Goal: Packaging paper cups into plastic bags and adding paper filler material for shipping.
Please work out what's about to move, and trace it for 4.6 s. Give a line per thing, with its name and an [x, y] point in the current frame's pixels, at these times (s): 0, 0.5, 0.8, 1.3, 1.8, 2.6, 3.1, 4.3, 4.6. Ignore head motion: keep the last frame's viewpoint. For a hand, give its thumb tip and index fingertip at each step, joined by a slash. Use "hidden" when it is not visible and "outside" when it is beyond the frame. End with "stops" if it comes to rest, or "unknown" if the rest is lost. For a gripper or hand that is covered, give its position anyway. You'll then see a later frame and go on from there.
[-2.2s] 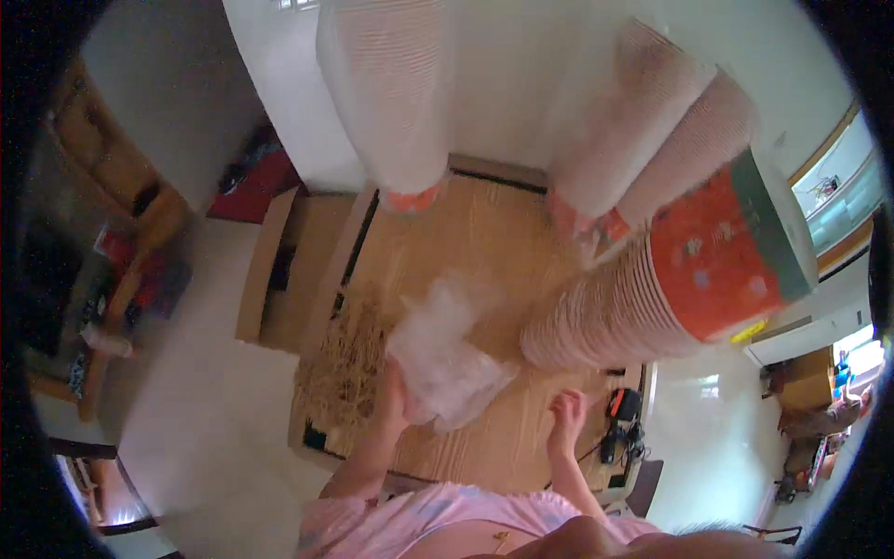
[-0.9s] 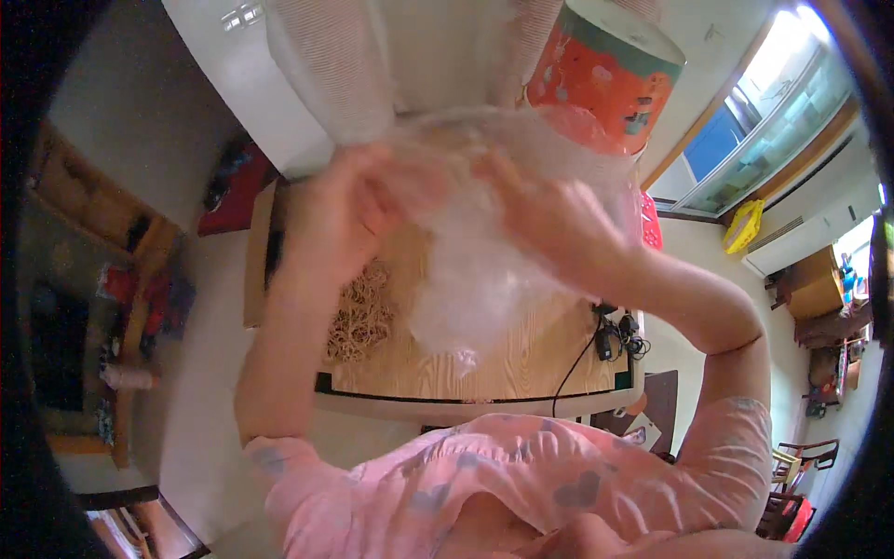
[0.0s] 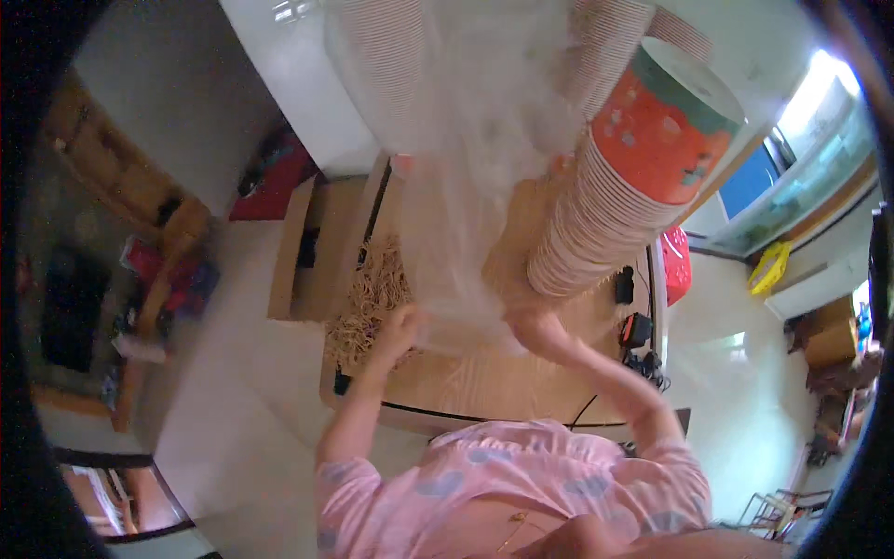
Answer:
clear plastic bag: [464, 189] [448, 304] [445, 308] [460, 314] [448, 320] [375, 25] [665, 71] [599, 124] [630, 138]
left hand: [427, 315]/[427, 309] [464, 352]/[464, 335] [465, 359]/[467, 344] [469, 368]/[468, 351] [452, 369]/[445, 351] outside [625, 80]/[631, 55] [516, 275]/[517, 269] [484, 215]/[487, 205]
right hand: [512, 327]/[506, 320] [523, 346]/[523, 334] [522, 344]/[514, 326] [534, 362]/[531, 337] [501, 373]/[493, 351] unknown

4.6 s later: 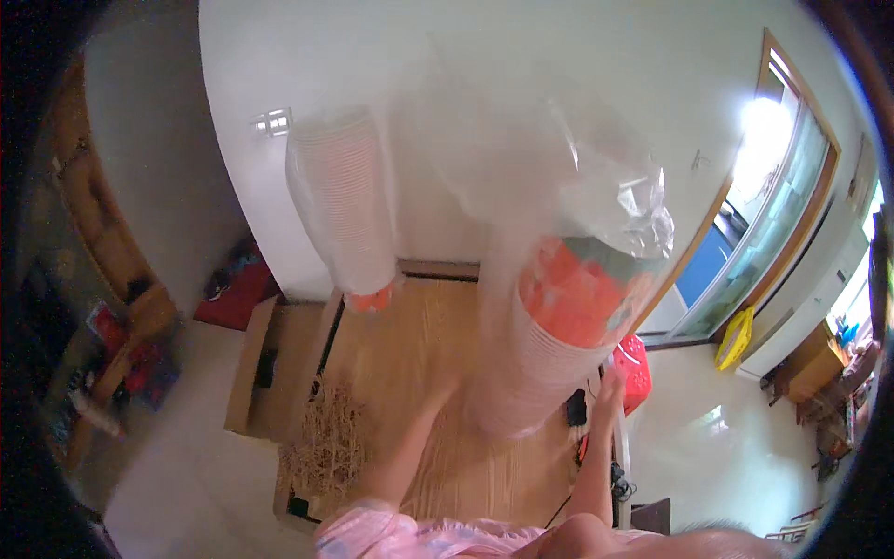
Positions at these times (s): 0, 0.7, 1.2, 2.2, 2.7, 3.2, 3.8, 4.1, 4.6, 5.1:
stack of orange paper cups: [555, 328] [542, 325] [542, 334] [581, 306] [568, 318] [355, 302] [496, 357] [547, 395] [529, 386] [521, 414]
clear plastic bag: [552, 259] [547, 305] [555, 320] [585, 312] [571, 323] [352, 300] [478, 352] [530, 379] [521, 370] [512, 389]
left hand: [409, 354]/[413, 342] [466, 346]/[466, 337] [431, 406]/[434, 405] [454, 398]/[473, 394] [408, 383]/[421, 377] [291, 113]/[255, 114] [577, 477]/[525, 487] [552, 498]/[560, 477] [485, 517]/[514, 505] [422, 480]/[428, 468]
right hand: [584, 373]/[581, 361] [558, 390]/[549, 376] [647, 373]/[666, 347] [668, 183]/[666, 165] [670, 201]/[675, 189] [507, 418]/[497, 409] [584, 386]/[580, 368] [736, 393]/[735, 326] [609, 464]/[596, 442] [615, 493]/[587, 482]

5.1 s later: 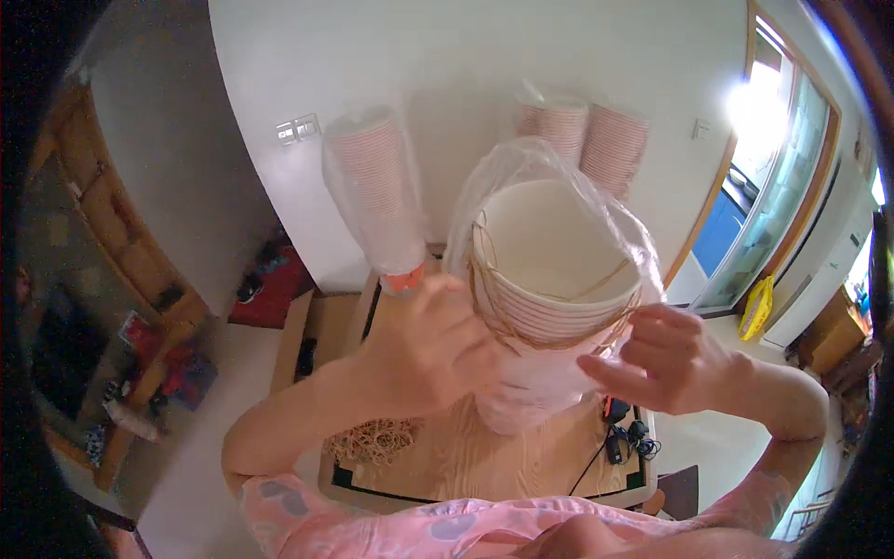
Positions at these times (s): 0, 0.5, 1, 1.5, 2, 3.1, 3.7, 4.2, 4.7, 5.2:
clear plastic bag: [542, 314] [546, 302] [546, 312] [541, 316] [541, 318] [549, 278] [539, 255] [558, 262] [541, 269] [552, 276]
left hand: [475, 368]/[480, 353] [507, 239]/[513, 228] [483, 309]/[485, 285] [447, 368]/[456, 356] [485, 374]/[499, 356] [423, 204]/[436, 185] [376, 11]/[365, 6] [269, 253]/[255, 204] [509, 179]/[481, 135] outside
right hand: [622, 386]/[593, 361] [616, 248]/[608, 235] [657, 348]/[637, 322] [654, 359]/[635, 312] [654, 353]/[626, 302] [724, 227]/[721, 207] unknown

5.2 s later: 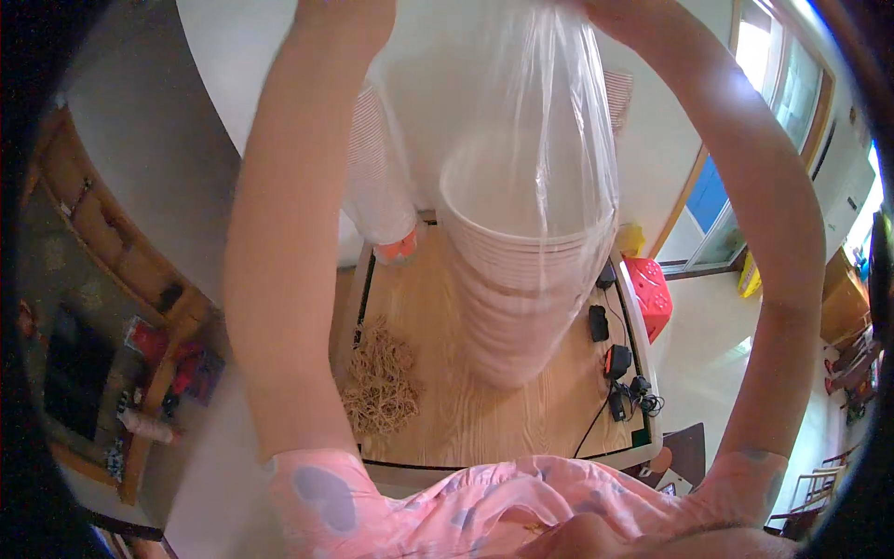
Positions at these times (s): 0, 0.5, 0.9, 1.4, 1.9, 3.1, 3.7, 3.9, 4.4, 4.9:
clear plastic bag: [528, 224] [523, 234] [525, 229] [530, 232] [529, 251] [529, 252] [531, 256] [528, 256] [534, 254] [535, 257]
left hand: outside [539, 123]/[539, 124] [550, 114]/[540, 120] [540, 94]/[544, 94] [571, 156]/[558, 127] [560, 117]/[554, 108] [566, 121]/[565, 127] [563, 129]/[557, 137] [565, 130]/[553, 126] [553, 77]/[568, 97]
right hand: outside outside [556, 141]/[539, 128] [577, 96]/[566, 86] [589, 104]/[548, 78] [641, 86]/[634, 66] [629, 85]/[588, 80] [638, 129]/[635, 106] [614, 89]/[584, 87] [582, 75]/[550, 41]

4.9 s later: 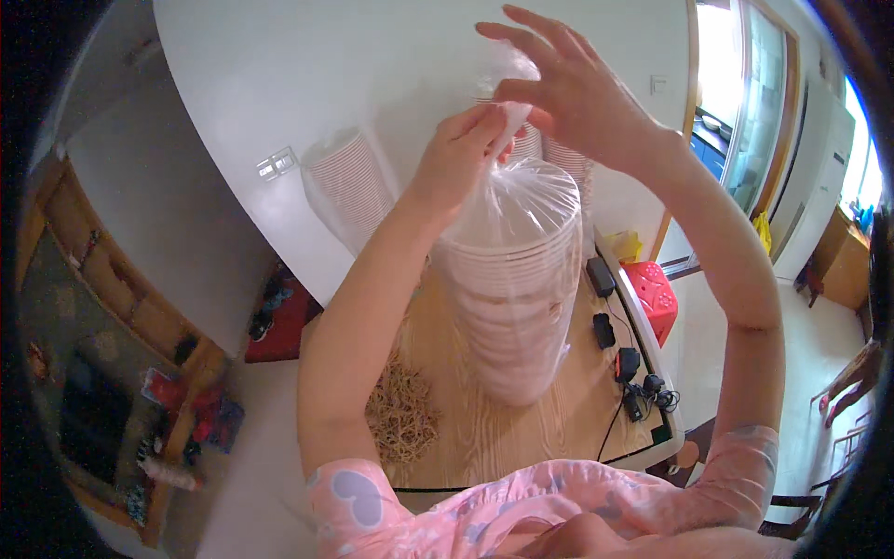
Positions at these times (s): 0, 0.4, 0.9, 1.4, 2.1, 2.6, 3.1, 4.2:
left hand: [502, 109]/[520, 123] [476, 145]/[495, 130] [470, 171]/[476, 163] [472, 155]/[465, 157] [471, 151]/[476, 164] [486, 176]/[486, 153] [475, 170]/[470, 157] [468, 183]/[461, 173]
right hand: [527, 101]/[494, 78] [552, 125]/[539, 113] [513, 149]/[506, 118] [520, 172]/[506, 155] [510, 163]/[502, 136] [495, 163]/[502, 135] [508, 179]/[496, 165] [487, 176]/[490, 157]

